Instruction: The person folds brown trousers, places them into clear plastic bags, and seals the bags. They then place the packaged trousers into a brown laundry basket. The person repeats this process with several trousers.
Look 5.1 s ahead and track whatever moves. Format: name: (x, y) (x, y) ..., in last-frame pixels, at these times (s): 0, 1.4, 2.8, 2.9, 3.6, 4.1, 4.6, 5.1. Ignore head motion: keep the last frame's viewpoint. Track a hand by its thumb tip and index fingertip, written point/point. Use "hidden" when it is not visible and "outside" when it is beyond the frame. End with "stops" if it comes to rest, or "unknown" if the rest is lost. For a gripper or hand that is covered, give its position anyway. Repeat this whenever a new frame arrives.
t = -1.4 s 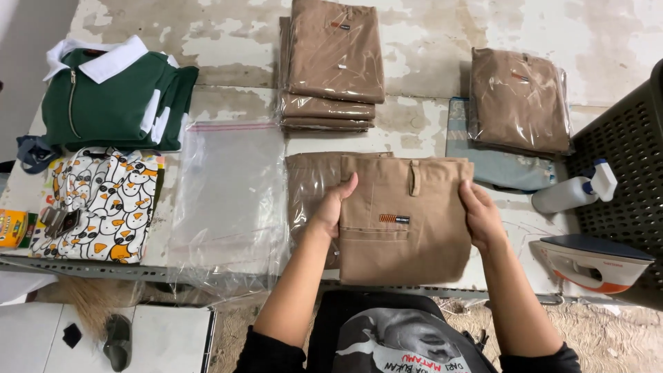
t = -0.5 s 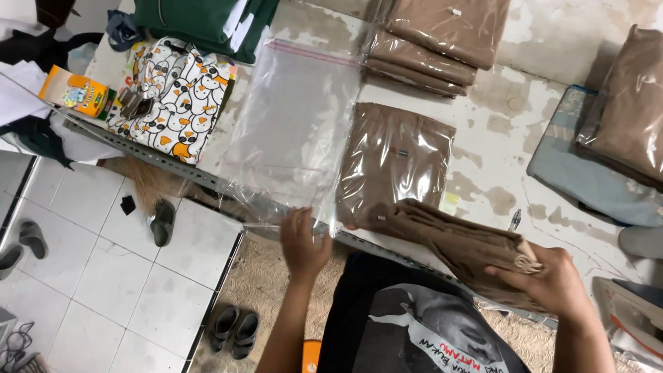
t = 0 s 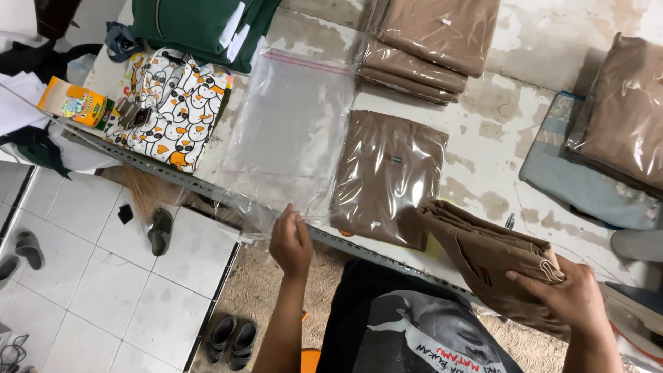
folded brown trousers: (495, 264) (517, 272) (536, 340) (544, 340) (549, 299) (552, 301) (529, 305) (515, 307)
clear plastic bag: (275, 207) (363, 185) (401, 191) (406, 195) (423, 204) (410, 157) (412, 192) (433, 174)
left hand: (296, 217)/(296, 213) (289, 160)/(296, 158) (456, 251)/(450, 222) (438, 237)/(446, 235) (442, 230)/(431, 212) (365, 140)/(362, 142) (402, 208)/(388, 174) (290, 165)/(264, 151)
right hand: (513, 278)/(535, 284) (533, 283)/(553, 292) (544, 352)/(567, 333) (553, 352)/(578, 334) (499, 311)/(487, 287) (501, 307)/(494, 276) (495, 315)/(494, 281) (493, 314)/(498, 283)

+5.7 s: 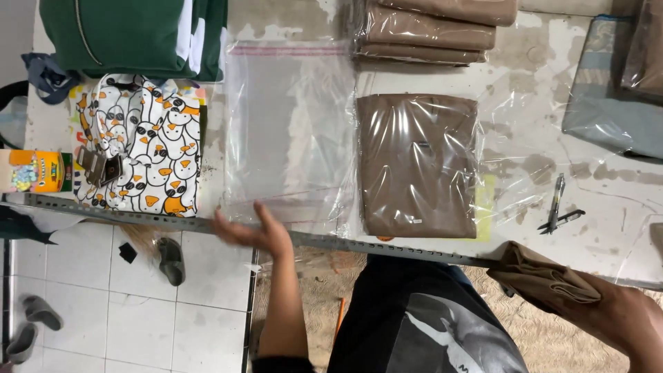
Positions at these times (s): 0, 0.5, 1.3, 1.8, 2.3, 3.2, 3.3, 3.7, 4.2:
folded brown trousers: (559, 295) (553, 294) (556, 302) (550, 296) (555, 306) (598, 322) (619, 320) (635, 270) (551, 203)
clear plastic bag: (482, 168) (482, 168) (482, 168) (482, 168) (482, 168) (525, 174) (529, 182) (490, 179) (407, 201)
clear plastic bag: (285, 233) (290, 222) (291, 175) (292, 167) stops
left hand: (255, 203)/(216, 210) (311, 237)/(288, 234) (319, 176)/(302, 155) (325, 183)/(305, 159) (329, 236)/(306, 212) (470, 168)/(474, 162) (472, 171)/(488, 166) (447, 182)/(435, 167) (352, 194)/(347, 195)
right hand: (554, 300)/(567, 278) (553, 300)/(566, 279) (563, 304)/(574, 274) (558, 304)/(572, 290) (545, 310)/(552, 283) (614, 336)/(579, 310) (638, 350)/(592, 321) (590, 299)/(594, 310) (433, 238)/(473, 170)

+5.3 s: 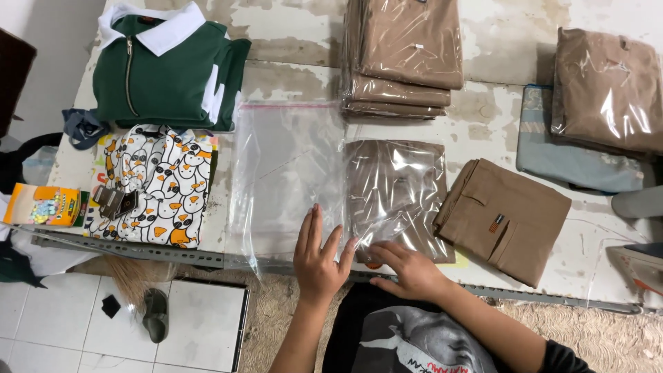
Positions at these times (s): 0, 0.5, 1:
clear plastic bag: (378, 207) (386, 202) (393, 206)
left hand: (355, 237)/(342, 228) (351, 238)/(351, 231) (380, 253)/(340, 234)
right hand: (372, 281)/(370, 249) (379, 243)/(379, 217) (378, 265)/(377, 257)

